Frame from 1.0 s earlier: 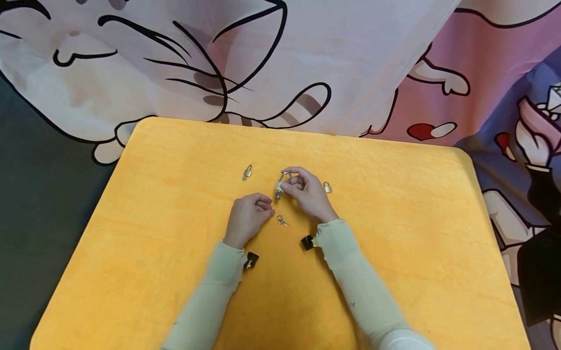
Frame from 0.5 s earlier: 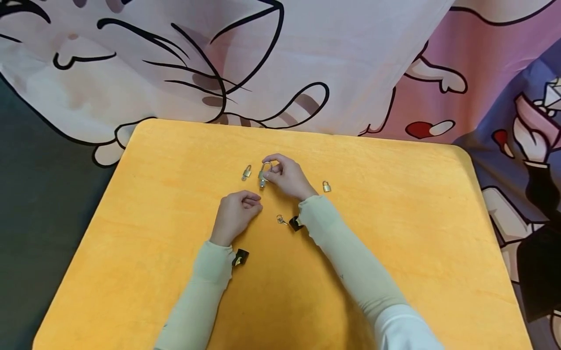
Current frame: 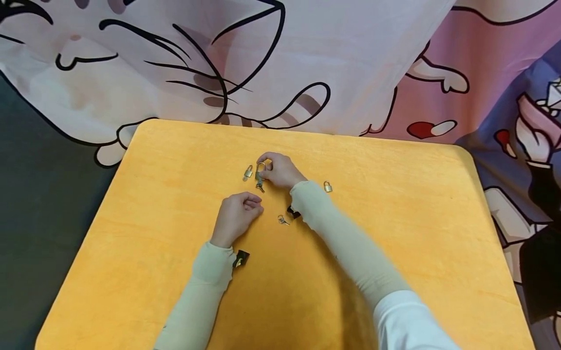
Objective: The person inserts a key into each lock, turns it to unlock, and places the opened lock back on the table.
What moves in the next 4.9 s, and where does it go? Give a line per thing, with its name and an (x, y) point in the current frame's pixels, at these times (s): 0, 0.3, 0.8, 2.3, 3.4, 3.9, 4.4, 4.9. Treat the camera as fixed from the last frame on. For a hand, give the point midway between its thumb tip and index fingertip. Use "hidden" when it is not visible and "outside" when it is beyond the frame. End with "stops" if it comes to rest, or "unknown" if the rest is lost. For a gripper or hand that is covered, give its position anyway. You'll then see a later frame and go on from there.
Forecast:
silver keys on a ring: (283, 220) (283, 220) (283, 220) (284, 221) (291, 197) stops
left hand: (260, 206) (264, 205) (275, 206) (282, 223) (292, 198) stops
right hand: (256, 168) (258, 170) (268, 164) (289, 192) (297, 182) stops

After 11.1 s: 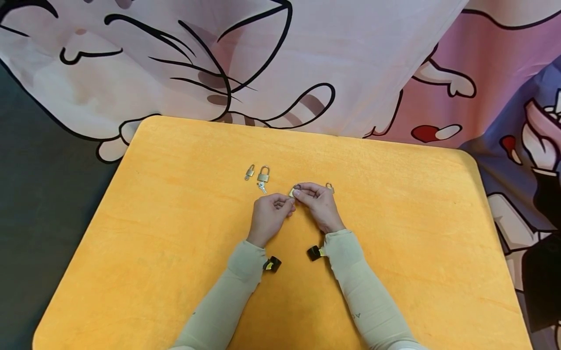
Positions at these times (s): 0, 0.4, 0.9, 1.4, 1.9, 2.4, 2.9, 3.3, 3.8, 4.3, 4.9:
left hand: (294, 202) (294, 203) (294, 203) (293, 204) (293, 204) (293, 205) (291, 197) (285, 194) (287, 194) (288, 195) (306, 206)
right hand: (293, 190) (294, 189) (293, 190) (293, 191) (292, 191) (292, 191) (293, 187) (289, 183) (290, 179) (301, 171) (351, 175)

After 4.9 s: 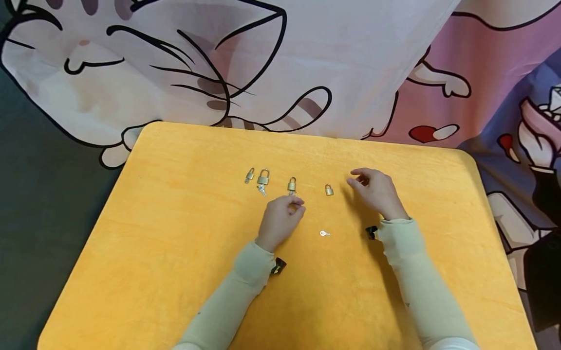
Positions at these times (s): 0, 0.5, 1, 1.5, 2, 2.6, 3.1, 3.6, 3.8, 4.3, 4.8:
small brass padlock: (329, 191) (329, 191) (328, 189) (328, 189) (317, 185) (305, 191) stops
single small silver key: (324, 233) (324, 233) (326, 234) (325, 233) (311, 210) (302, 200) stops
left hand: (304, 208) (325, 233) (322, 234) (323, 235) (312, 214) (302, 203) stops
right hand: (349, 177) (334, 186) (326, 190) (326, 191) (314, 186) (306, 189) stops

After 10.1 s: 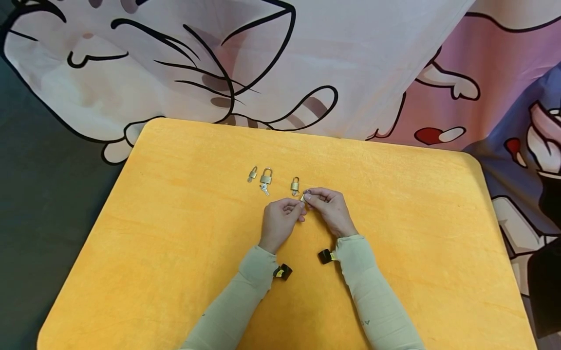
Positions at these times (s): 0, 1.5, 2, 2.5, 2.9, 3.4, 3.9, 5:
small brass padlock: (303, 196) (303, 199) (304, 197) (305, 196) (305, 196) (306, 198) (307, 196) (316, 192)
single small silver key: (302, 202) (300, 205) (301, 203) (302, 202) (302, 202) (304, 202) (304, 201) (313, 201)
right hand: (305, 194) (304, 196) (304, 193) (305, 194) (305, 195) (308, 197) (309, 197) (319, 189)

